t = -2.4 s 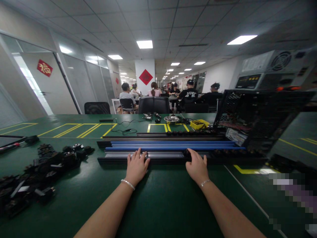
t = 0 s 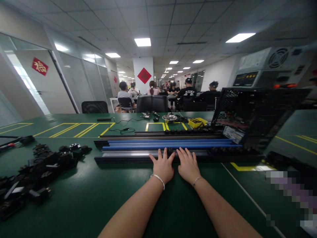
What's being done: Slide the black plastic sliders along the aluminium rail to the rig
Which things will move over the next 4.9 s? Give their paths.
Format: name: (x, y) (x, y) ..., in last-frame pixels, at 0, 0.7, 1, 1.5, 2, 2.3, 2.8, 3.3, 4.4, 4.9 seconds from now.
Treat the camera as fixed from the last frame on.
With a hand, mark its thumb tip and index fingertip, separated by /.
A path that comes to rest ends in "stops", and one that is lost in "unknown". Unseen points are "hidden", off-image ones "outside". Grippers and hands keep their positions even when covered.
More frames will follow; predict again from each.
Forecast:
black plastic slider: (170, 152) (164, 152) (162, 152) (157, 152) (152, 152) (149, 152) (145, 152) (137, 152) (127, 153) (123, 154)
left hand: (173, 167)/(175, 153) (168, 165)/(169, 153) (166, 165)/(167, 153) (160, 165)/(162, 153) (155, 164)/(157, 153) (152, 163)/(153, 153) (147, 164)/(149, 153) (138, 163)/(141, 153) (131, 161)/(129, 153) (127, 160)/(125, 153)

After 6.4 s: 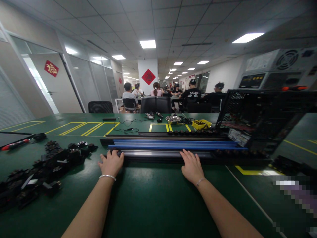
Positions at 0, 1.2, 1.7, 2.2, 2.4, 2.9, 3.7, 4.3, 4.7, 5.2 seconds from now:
black plastic slider: (116, 153) hidden hidden hidden (78, 162) stops
black plastic slider: (219, 154) (219, 154) (219, 154) (219, 154) (219, 154) (219, 154) (218, 155) (213, 154) (209, 155) (205, 154)

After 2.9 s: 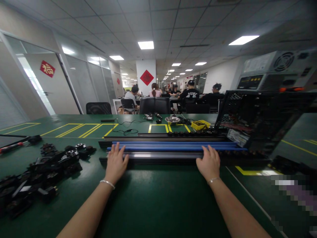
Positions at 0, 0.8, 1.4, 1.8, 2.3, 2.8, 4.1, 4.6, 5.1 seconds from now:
black plastic slider: (219, 154) (218, 156) (214, 155) (210, 156) (205, 156) (203, 155) (194, 155) (191, 155) (189, 155)
left hand: (126, 155)/(123, 147) (150, 159)/(143, 149) unknown
right hand: (202, 158)/(204, 148) (214, 160)/(222, 153) (213, 160)/(216, 152) (211, 160)/(211, 152) (209, 160)/(207, 153) (207, 160)/(205, 151) (201, 161)/(196, 152) (198, 161)/(193, 152) (196, 162)/(191, 152)

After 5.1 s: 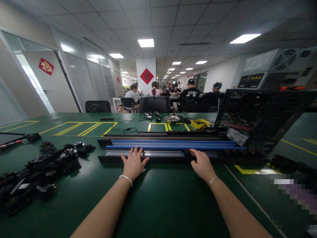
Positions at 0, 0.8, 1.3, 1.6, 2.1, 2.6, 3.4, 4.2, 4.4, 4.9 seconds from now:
black plastic slider: (188, 153) (181, 153) (178, 153) (175, 153) (173, 153) (172, 153) (163, 153) (153, 153) (151, 152) (147, 152)
right hand: (195, 161)/(190, 150) (189, 164)/(182, 151) (186, 166)/(178, 151) (184, 167)/(177, 150) (185, 168)/(176, 152) (188, 165)/(181, 152) (189, 165)/(182, 155) stops

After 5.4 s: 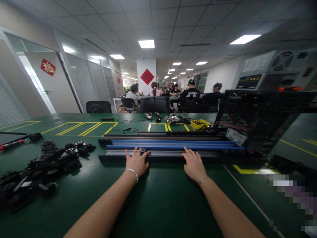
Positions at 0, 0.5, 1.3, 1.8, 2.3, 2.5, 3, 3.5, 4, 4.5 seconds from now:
black plastic slider: (143, 151) (139, 152) (133, 152) (132, 152) (128, 153) (126, 152) (121, 153) (115, 153) (109, 154) (103, 153)

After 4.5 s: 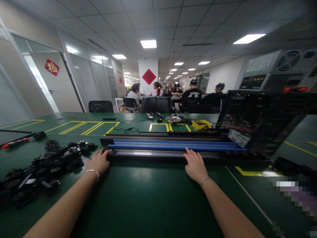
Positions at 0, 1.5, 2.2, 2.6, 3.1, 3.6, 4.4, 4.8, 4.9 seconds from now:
black plastic slider: (105, 153) (60, 155) hidden hidden hidden hidden hidden hidden hidden
black plastic slider: (228, 155) (228, 155) (226, 155) (221, 155) (217, 156) (218, 155) (209, 154) (206, 154) (205, 154)
left hand: (106, 160)/(111, 150) (68, 151)/(59, 150) (150, 155)/(149, 149) (149, 156)/(149, 149) stops
right hand: (190, 165)/(183, 157) (190, 165)/(183, 157) (214, 160)/(221, 152) (216, 159)/(221, 152) (215, 158)/(221, 151) (215, 158)/(224, 149) (214, 158)/(217, 148) (213, 158)/(213, 148) (212, 158)/(211, 149)

